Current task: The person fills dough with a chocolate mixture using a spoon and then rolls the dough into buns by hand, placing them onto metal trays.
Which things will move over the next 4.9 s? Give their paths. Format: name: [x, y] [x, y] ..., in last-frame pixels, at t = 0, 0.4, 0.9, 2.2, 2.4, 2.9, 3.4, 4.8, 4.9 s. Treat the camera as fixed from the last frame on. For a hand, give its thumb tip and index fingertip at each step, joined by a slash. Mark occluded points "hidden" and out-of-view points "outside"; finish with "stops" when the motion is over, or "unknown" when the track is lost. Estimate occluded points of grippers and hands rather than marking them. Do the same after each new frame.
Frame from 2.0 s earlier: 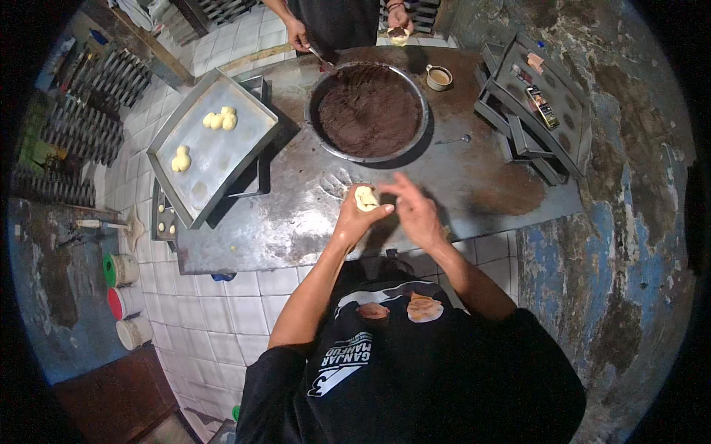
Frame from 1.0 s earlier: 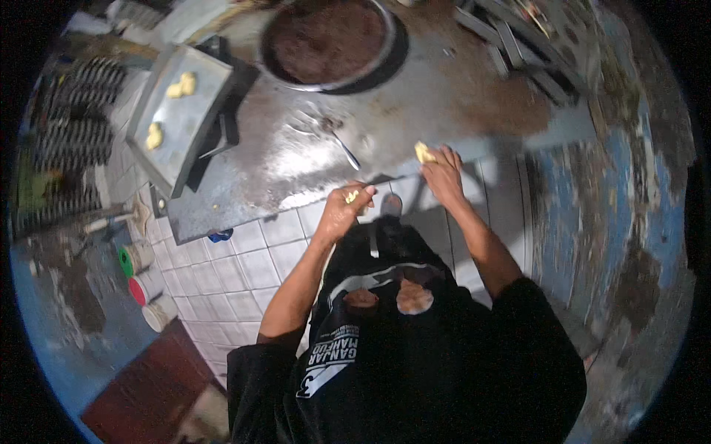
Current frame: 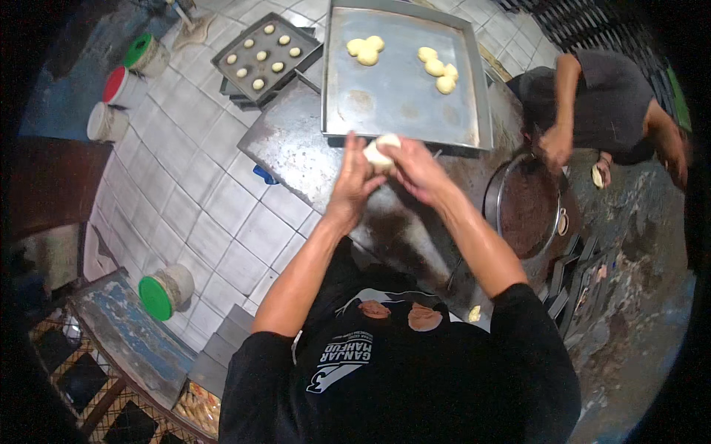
metal spoon: [459, 269] [459, 269] hidden [445, 248] [469, 257] [490, 231] [484, 238] [465, 271] [465, 271]
pale yellow dough ball: [381, 152] [369, 127] [357, 102] stops
pale yellow dough ball: [368, 55] [368, 55] [367, 59] [451, 270] [465, 238] [479, 203] [488, 221] [467, 299] [466, 277]
left hand: [356, 152]/[357, 138] [260, 170]/[259, 162] [301, 132]/[303, 123] [446, 286]/[453, 250] [459, 253]/[465, 228] [474, 216]/[477, 194] [481, 218]/[483, 203] [471, 272]/[475, 259] [465, 256]/[473, 238]
right hand: [383, 142]/[376, 143] [348, 116]/[339, 96] [371, 64]/[378, 66] [441, 266]/[444, 263] [470, 272]/[468, 267] [495, 242]/[492, 244] [479, 262]/[485, 250] [464, 295]/[484, 284] [450, 270]/[461, 254]

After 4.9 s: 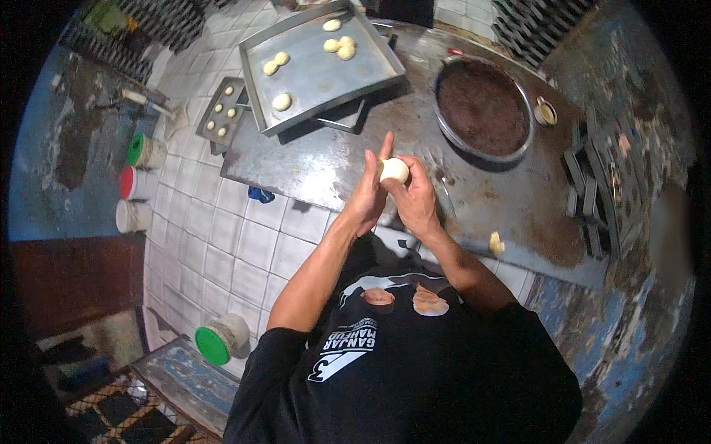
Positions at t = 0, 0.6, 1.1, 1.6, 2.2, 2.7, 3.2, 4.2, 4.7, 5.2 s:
metal spoon: [448, 195] [448, 195] [448, 195] [448, 195] [448, 195] [437, 173] [456, 139] [461, 179] stops
pale yellow dough ball: [393, 171] [320, 88] stops
pale yellow dough ball: [281, 59] [281, 59] [281, 59] [329, 106] [405, 219] [404, 154] [415, 119] [446, 184] [437, 228] [368, 203]
left hand: [376, 150]/[395, 139] [264, 127]/[260, 119] [258, 128]/[254, 116] [304, 98]/[318, 98] [401, 223]/[402, 215] [418, 170]/[412, 138] [423, 130]/[421, 113] [457, 202]/[451, 176] [451, 230]/[449, 212] [383, 203]/[384, 171]
right hand: [386, 177]/[390, 158] [323, 97]/[317, 81] [293, 53]/[303, 57] [322, 95]/[326, 86] [413, 227]/[416, 217] [443, 184]/[444, 189] [462, 146]/[465, 152] [461, 201]/[464, 181] [449, 222]/[452, 199] [378, 199]/[372, 175]

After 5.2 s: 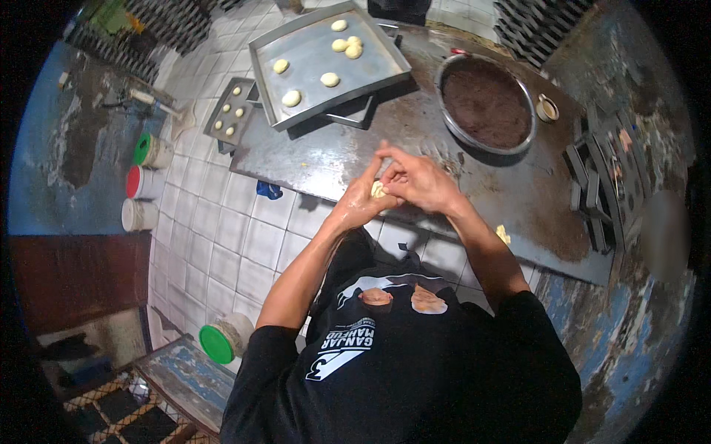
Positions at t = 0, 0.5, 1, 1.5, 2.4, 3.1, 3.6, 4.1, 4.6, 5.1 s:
metal spoon: [468, 172] [468, 172] [468, 172] [468, 172] [468, 172] [458, 161] [459, 131] [448, 161] [459, 172] [459, 172]
pale yellow dough ball: [379, 190] [300, 89] [317, 57] stops
pale yellow dough ball: [281, 67] [281, 67] [281, 67] [280, 71] [399, 226] [417, 124] [414, 114] [427, 127] [453, 180] [453, 209]
left hand: [393, 191]/[394, 161] [299, 82]/[312, 85] [254, 112]/[256, 104] [260, 112]/[265, 109] [406, 231]/[409, 221] [428, 140]/[424, 122] [423, 126]/[419, 111] [425, 136]/[424, 122] [469, 195]/[460, 174] [477, 205]/[478, 196]
right hand: [388, 186]/[383, 164] [305, 77]/[298, 95] [319, 65]/[323, 52] [280, 71]/[286, 69] [403, 228]/[406, 221] [465, 174]/[465, 173] [470, 136]/[467, 142] [455, 188]/[454, 171] [477, 193]/[482, 170] [472, 215]/[491, 200]

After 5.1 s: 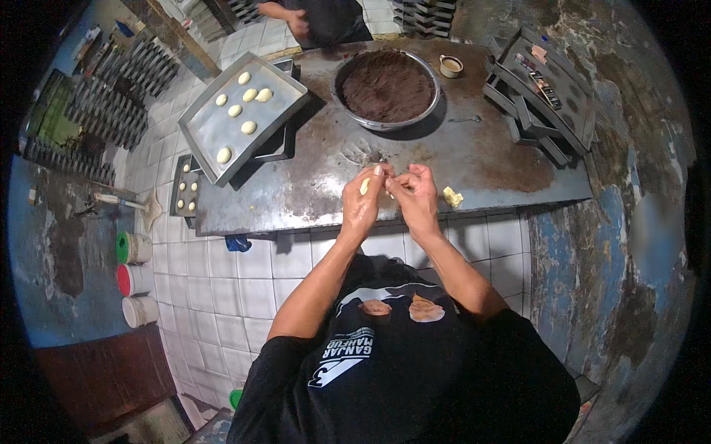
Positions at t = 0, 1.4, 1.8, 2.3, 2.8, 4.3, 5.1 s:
metal spoon: [378, 159] hidden hidden hidden hidden [380, 160] [354, 99]
pale yellow dough ball: [366, 185] [211, 145] [211, 141] stops
pale yellow dough ball: [264, 95] [264, 95] [264, 95] [265, 103] [267, 112] [345, 192] [326, 124]
left hand: [384, 172]/[387, 165] [207, 165]/[203, 164] [182, 205]/[179, 204] [199, 180]/[199, 175] [226, 165]/[229, 160] [356, 195]/[355, 179] [336, 127]/[328, 116]
right hand: [390, 184]/[404, 164] [209, 145]/[218, 141] [213, 151]/[208, 141] [269, 94]/[273, 92] [266, 109]/[275, 100] [387, 176]/[393, 173] [371, 114]/[370, 121]

